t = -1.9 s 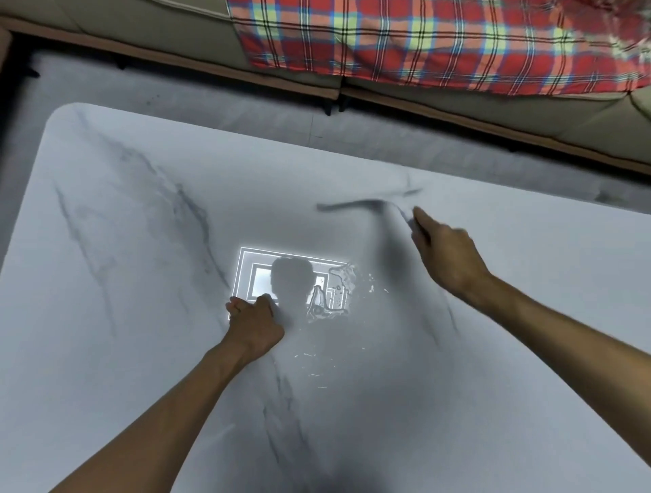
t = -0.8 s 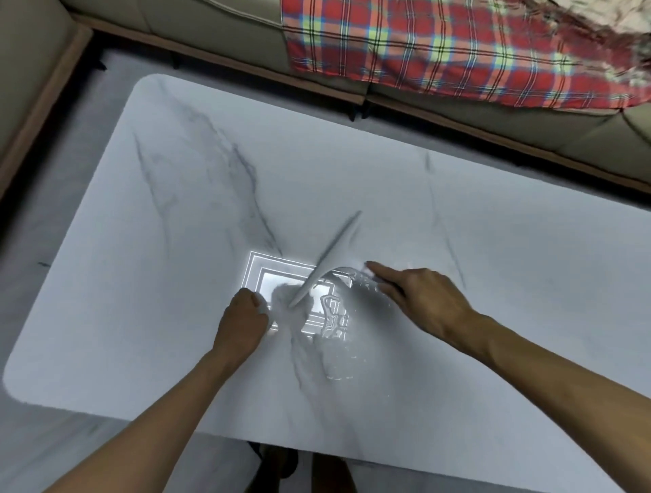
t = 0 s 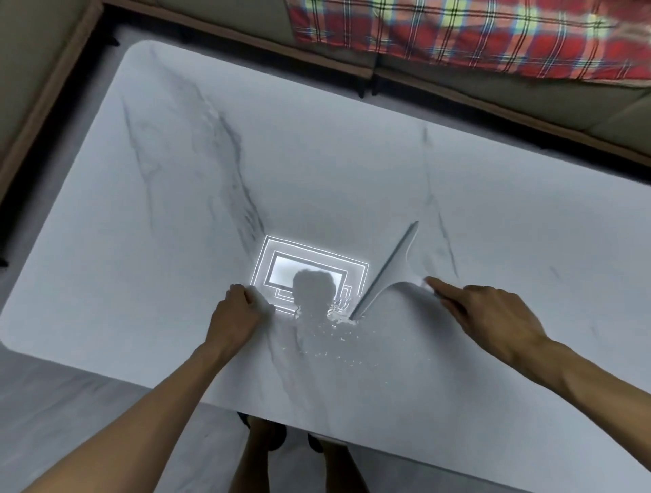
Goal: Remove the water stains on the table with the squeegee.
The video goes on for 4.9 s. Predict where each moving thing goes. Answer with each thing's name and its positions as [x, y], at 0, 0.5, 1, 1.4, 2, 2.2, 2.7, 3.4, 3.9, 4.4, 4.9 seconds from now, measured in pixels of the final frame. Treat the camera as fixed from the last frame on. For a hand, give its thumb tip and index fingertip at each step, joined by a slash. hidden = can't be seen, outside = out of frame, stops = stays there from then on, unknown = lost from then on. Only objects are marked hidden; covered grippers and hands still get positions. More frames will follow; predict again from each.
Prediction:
white squeegee: [400, 272] [274, 323] [343, 339] [191, 377] [365, 300] [387, 320] [253, 394] [291, 423] [235, 375] [421, 399] [339, 429]
left hand: [249, 300]/[248, 301] [228, 355]/[233, 353] [213, 360]/[220, 354] [162, 375]/[164, 371] [221, 371]/[225, 360] [225, 369]/[224, 358] [214, 364]/[217, 361] [193, 392]/[199, 382] [186, 397]/[193, 389] [249, 380]/[254, 380] [290, 392]/[293, 398]
right hand: [444, 294]/[427, 272] [324, 334]/[300, 317] [392, 360]/[371, 334] [244, 354]/[205, 358] [411, 317]/[395, 298] [433, 344]/[418, 322] [317, 403]/[282, 384] [344, 429]/[317, 414] [294, 377]/[267, 364] [474, 435]/[457, 404] [402, 441]/[373, 425]

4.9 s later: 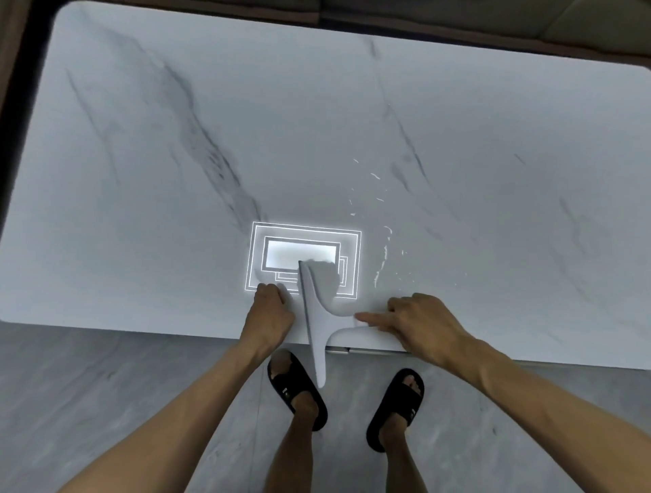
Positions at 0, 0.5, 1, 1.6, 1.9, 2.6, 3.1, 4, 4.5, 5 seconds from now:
white squeegee: [332, 323] [425, 306] [431, 300] [443, 323] [491, 285] [388, 321] [488, 234] [452, 193] [416, 60] [389, 103]
left hand: [281, 302]/[284, 305] [312, 323]/[317, 314] [373, 326]/[360, 314] [383, 315]/[360, 304] [374, 325]/[358, 316] [329, 304]/[326, 301] [342, 261]/[338, 262] [327, 244]/[327, 239] [345, 206]/[347, 201] [352, 210]/[336, 203]
right hand: [393, 322]/[363, 313] [481, 300]/[457, 293] [498, 279]/[456, 277] [500, 294]/[459, 296] [557, 269]/[515, 265] [442, 284]/[399, 293] [557, 250]/[521, 228] [511, 201]/[484, 185] [455, 82]/[441, 69] [440, 114]/[413, 101]

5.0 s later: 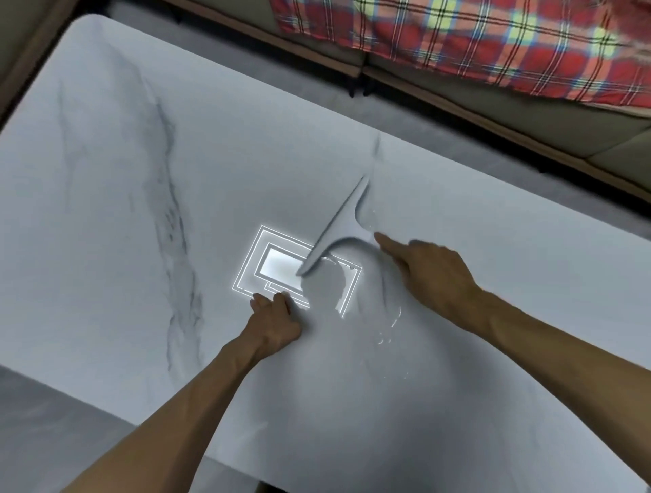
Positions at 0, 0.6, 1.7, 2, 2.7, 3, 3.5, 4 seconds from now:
white squeegee: [353, 230] [340, 237] [421, 223] [428, 206] [360, 277] [390, 285] [398, 299] [428, 177]
left hand: [284, 323]/[278, 302] [284, 330]/[279, 304] [312, 291]/[293, 257] [292, 275]/[287, 263] [250, 322]/[247, 295] [258, 334]/[258, 306] [271, 338]/[268, 308] [337, 310]/[323, 283]
right hand: [404, 262]/[379, 237] [389, 253]/[367, 236] [462, 259]/[447, 231] [459, 222]/[449, 206] [414, 311]/[388, 280] [437, 308]/[411, 281] [450, 317]/[427, 295] [455, 207]/[450, 183]

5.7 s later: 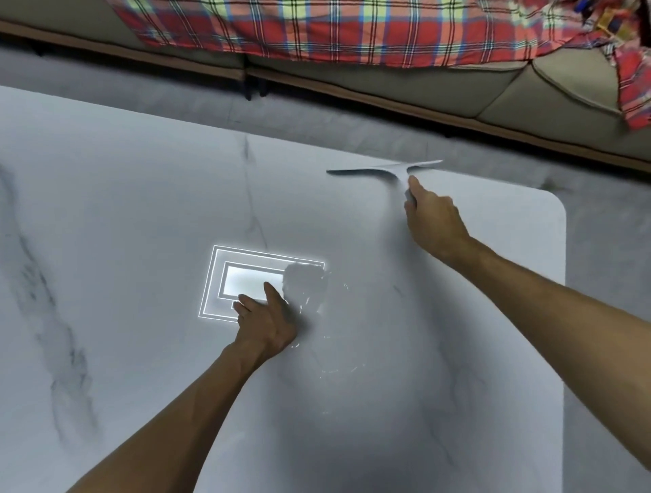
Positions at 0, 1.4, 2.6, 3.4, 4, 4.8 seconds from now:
white squeegee: [400, 172] [338, 297] [226, 390] outside [150, 426] [225, 492]
left hand: [270, 312]/[256, 292] [251, 378]/[241, 354] [200, 441]/[189, 417] outside/[93, 477] [130, 492]/[112, 452] [184, 487]/[180, 449]
right hand: [411, 201]/[411, 179] [371, 347]/[359, 307] [273, 391]/[254, 373] [215, 475]/[206, 456] [199, 414]/[196, 405] outside/[260, 469]

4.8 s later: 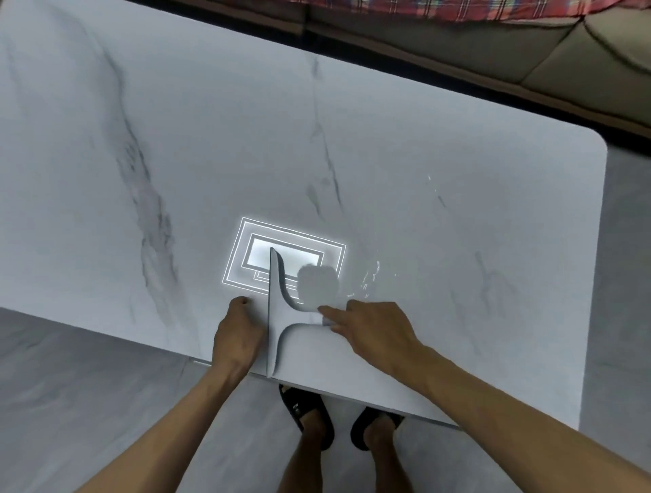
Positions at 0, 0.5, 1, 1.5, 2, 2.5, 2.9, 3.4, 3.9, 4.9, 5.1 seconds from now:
white squeegee: [291, 316] [397, 292] [326, 358] [422, 346] [346, 395] [469, 363] [394, 398] [473, 354] [275, 397] [422, 320] [366, 307]
left hand: [250, 323]/[246, 299] [301, 358]/[297, 328] [282, 354]/[268, 329] [323, 385]/[313, 348] [324, 387]/[306, 358] [334, 391]/[322, 356] [334, 390]/[324, 360] [329, 392]/[325, 362] [252, 389]/[242, 365] [327, 334]/[327, 316] [324, 319]/[321, 301]
right hand: [333, 322]/[319, 306] [448, 305]/[434, 291] [370, 358]/[352, 342] [476, 353]/[458, 338] [390, 395]/[373, 379] [526, 373]/[510, 360] [444, 393]/[426, 380] [531, 357]/[505, 338] [318, 384]/[301, 371] [470, 324]/[447, 308] [413, 299]/[398, 291]

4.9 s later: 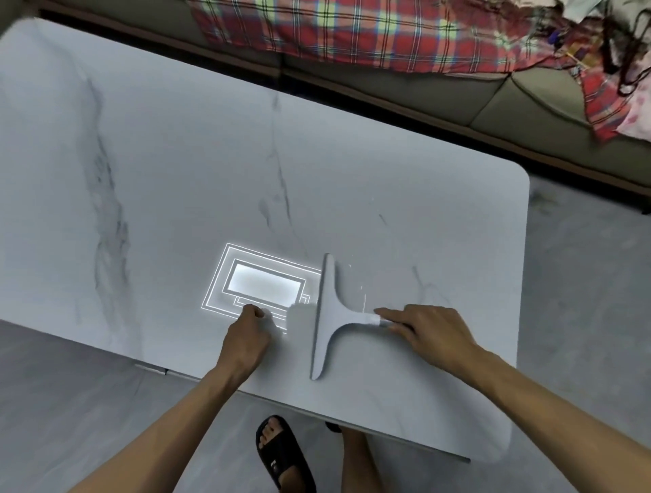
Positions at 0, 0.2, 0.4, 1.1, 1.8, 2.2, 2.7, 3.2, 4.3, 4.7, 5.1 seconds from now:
white squeegee: [344, 316] [296, 305] [335, 279] [399, 132] [420, 158] [422, 150] [418, 126] [367, 218] [367, 304] [267, 369] [370, 356]
left hand: [259, 331]/[262, 315] [259, 317]/[258, 301] [281, 306]/[278, 291] [336, 254]/[322, 240] [337, 254]/[320, 241] [337, 254]/[327, 241] [336, 247]/[330, 244] [272, 307]/[270, 295] [256, 372]/[254, 361] [237, 374]/[237, 362] [294, 389]/[293, 375]
right hand: [384, 318]/[368, 305] [338, 298]/[328, 291] [379, 278]/[366, 270] [424, 150]/[416, 137] [453, 164]/[442, 152] [441, 177]/[438, 164] [431, 139]/[428, 144] [399, 259]/[389, 231] [416, 321]/[392, 296] [308, 368]/[284, 354] [414, 361]/[391, 345]

